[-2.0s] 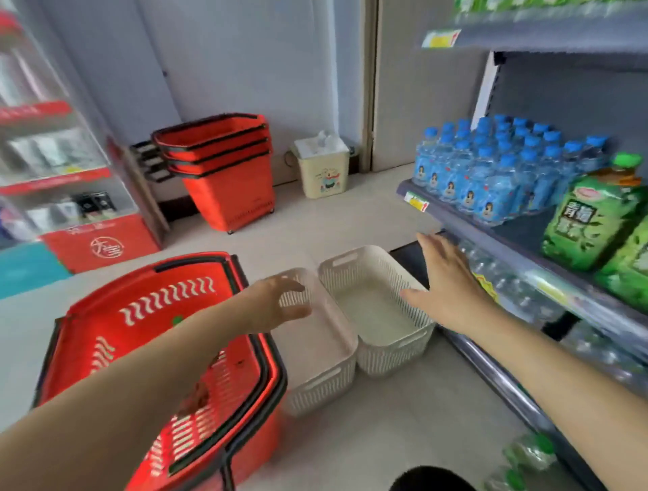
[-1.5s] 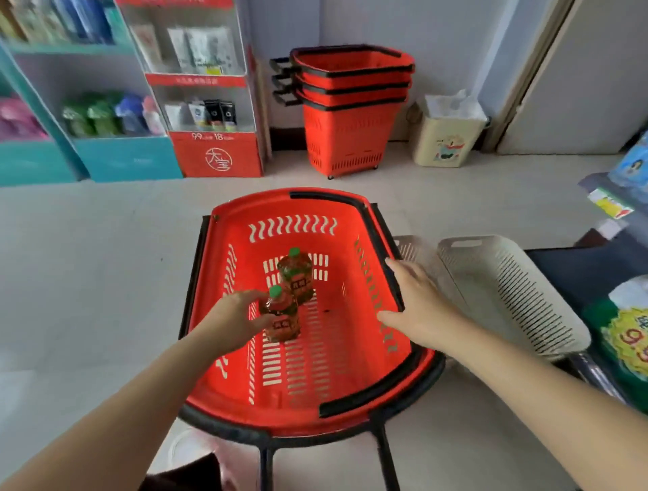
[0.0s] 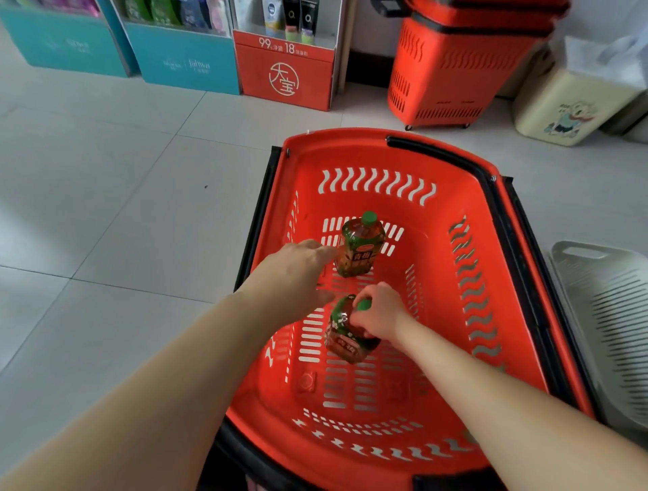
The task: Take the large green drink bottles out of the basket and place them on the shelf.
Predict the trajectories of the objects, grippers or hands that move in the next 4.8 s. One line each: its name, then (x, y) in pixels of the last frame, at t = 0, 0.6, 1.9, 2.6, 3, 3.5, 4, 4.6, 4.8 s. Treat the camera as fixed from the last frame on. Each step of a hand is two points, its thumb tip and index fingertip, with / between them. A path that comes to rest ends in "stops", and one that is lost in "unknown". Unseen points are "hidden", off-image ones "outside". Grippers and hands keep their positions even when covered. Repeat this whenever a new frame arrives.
large green tea bottle: (352, 330) (436, 335) hidden hidden hidden hidden hidden hidden hidden
left hand: (338, 290)/(346, 241) (505, 397)/(501, 299) unknown
right hand: (351, 317)/(351, 308) (492, 336)/(503, 311) unknown

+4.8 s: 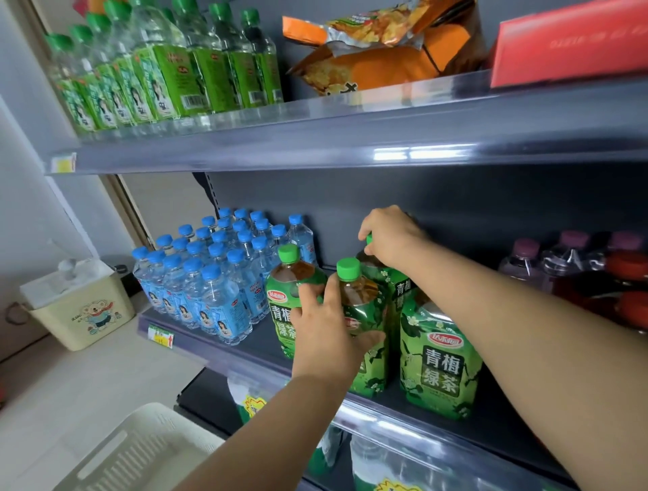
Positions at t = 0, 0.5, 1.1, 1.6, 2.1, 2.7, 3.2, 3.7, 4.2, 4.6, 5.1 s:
left hand: (384, 325)/(336, 264) (375, 321)/(333, 260) (292, 455)/(290, 363) outside unknown
right hand: (371, 244)/(360, 234) (373, 245)/(359, 243) (370, 291)/(347, 247) outside unknown

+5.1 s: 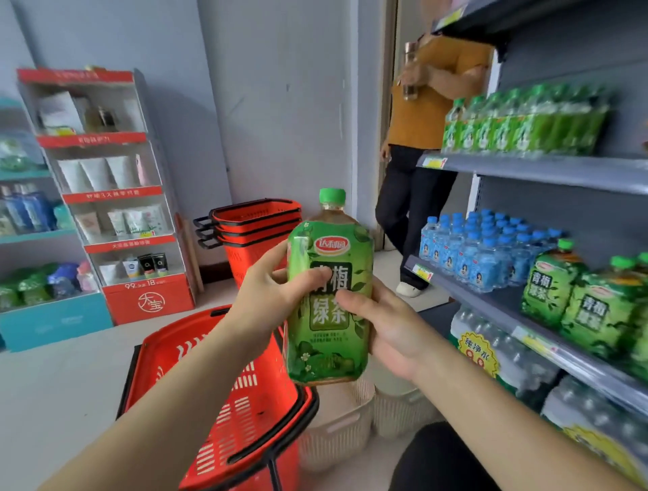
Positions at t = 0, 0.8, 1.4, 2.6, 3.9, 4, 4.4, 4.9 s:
large green tea bottle: (328, 292) (466, 257) (570, 302) outside outside outside outside outside
left hand: (328, 274)/(322, 242) (479, 248)/(458, 212) (587, 305)/(563, 267) outside outside outside outside (575, 390)/(571, 356)
right hand: (328, 300)/(325, 270) (453, 306)/(490, 236) (570, 330)/(619, 288) (615, 358)/outside (609, 360)/outside (614, 361)/outside (644, 390)/outside (633, 465)/outside

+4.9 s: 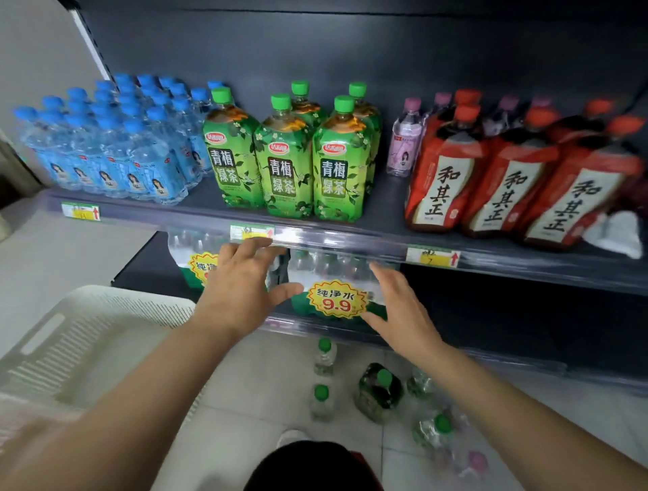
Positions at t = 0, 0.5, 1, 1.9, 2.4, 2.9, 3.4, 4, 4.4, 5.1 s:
large green tea bottle: (234, 152) (234, 152) (234, 152) (234, 152) (234, 152) (234, 152) (234, 152) (234, 152) (246, 146) (251, 121)
large green tea bottle: (379, 392) (379, 392) (375, 391) (374, 373) (312, 308) (233, 278) (203, 260) (200, 180) (209, 148) (233, 155)
left hand: (302, 287)/(284, 245) (305, 336)/(294, 308) (318, 335)/(313, 310) (322, 345)/(326, 323) (316, 340)/(297, 275) (236, 286)/(211, 255) (205, 257)/(158, 237) (204, 179)/(166, 154) (209, 150)/(175, 120) (229, 160)/(210, 127)
right hand: (360, 309)/(370, 258) (372, 387)/(378, 353) (377, 382)/(378, 367) (371, 361)/(370, 355) (291, 281)/(281, 264) (214, 246)/(223, 212) (181, 236)/(192, 199) (240, 198)/(260, 162) (238, 210)/(254, 172) (258, 217)/(269, 183)

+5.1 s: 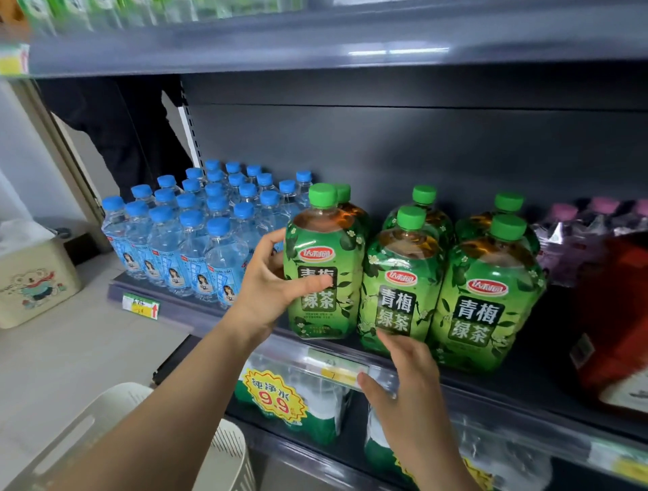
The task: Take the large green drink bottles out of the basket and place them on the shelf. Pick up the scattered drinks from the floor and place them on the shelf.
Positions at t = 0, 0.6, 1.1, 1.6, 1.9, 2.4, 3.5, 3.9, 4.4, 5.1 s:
large green tea bottle: (351, 228) (350, 222) (350, 215) stops
left hand: (329, 288)/(305, 237) (323, 281)/(311, 241) (316, 281)/(319, 247) (321, 310)/(286, 263) (395, 467)/(381, 425) outside outside outside outside outside
right hand: (357, 367)/(374, 316) (375, 362)/(397, 326) (375, 362)/(397, 328) (402, 362)/(427, 327) (475, 419)/(494, 373) outside outside outside outside outside

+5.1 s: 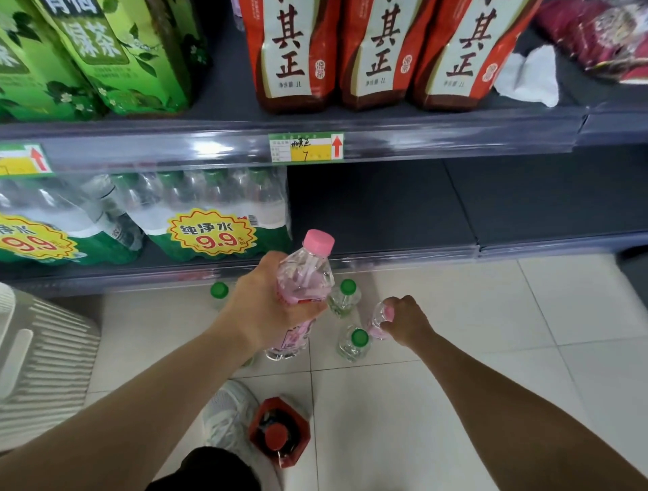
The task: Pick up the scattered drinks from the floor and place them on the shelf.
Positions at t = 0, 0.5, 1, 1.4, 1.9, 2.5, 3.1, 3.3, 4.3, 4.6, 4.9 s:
small pink soda water bottle: (382, 319) (393, 309) (380, 223) hidden hidden hidden hidden hidden hidden hidden hidden
left hand: (325, 304)/(300, 266) (323, 301)/(297, 261) (219, 321)/(244, 239) unknown
right hand: (382, 320)/(384, 300) (397, 308)/(396, 294) (398, 92)/(411, 63) unknown

